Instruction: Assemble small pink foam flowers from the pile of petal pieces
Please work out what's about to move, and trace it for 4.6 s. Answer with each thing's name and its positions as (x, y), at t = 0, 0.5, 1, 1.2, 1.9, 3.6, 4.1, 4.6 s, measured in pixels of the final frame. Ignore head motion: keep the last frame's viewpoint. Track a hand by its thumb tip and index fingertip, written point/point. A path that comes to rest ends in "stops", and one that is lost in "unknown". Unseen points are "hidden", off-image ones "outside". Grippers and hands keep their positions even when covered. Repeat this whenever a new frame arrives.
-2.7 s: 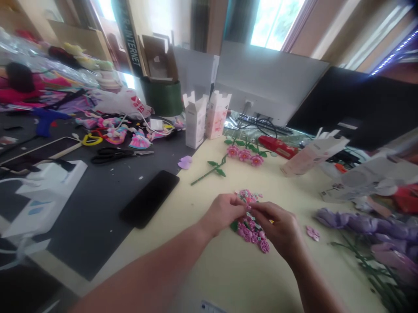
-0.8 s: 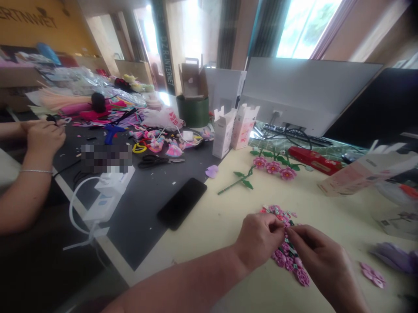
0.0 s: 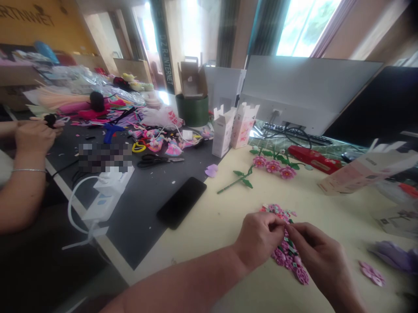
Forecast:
small pink flower piece: (285, 224) (285, 224) (286, 225) (286, 225) (285, 225) (237, 269) (238, 267) (238, 265)
right hand: (287, 231)/(286, 229) (288, 230)/(288, 231) (287, 233)/(288, 234) (287, 232)/(287, 234) (288, 231)/(287, 234) (238, 267)/(246, 277) (236, 264)/(246, 277) (238, 264)/(247, 277)

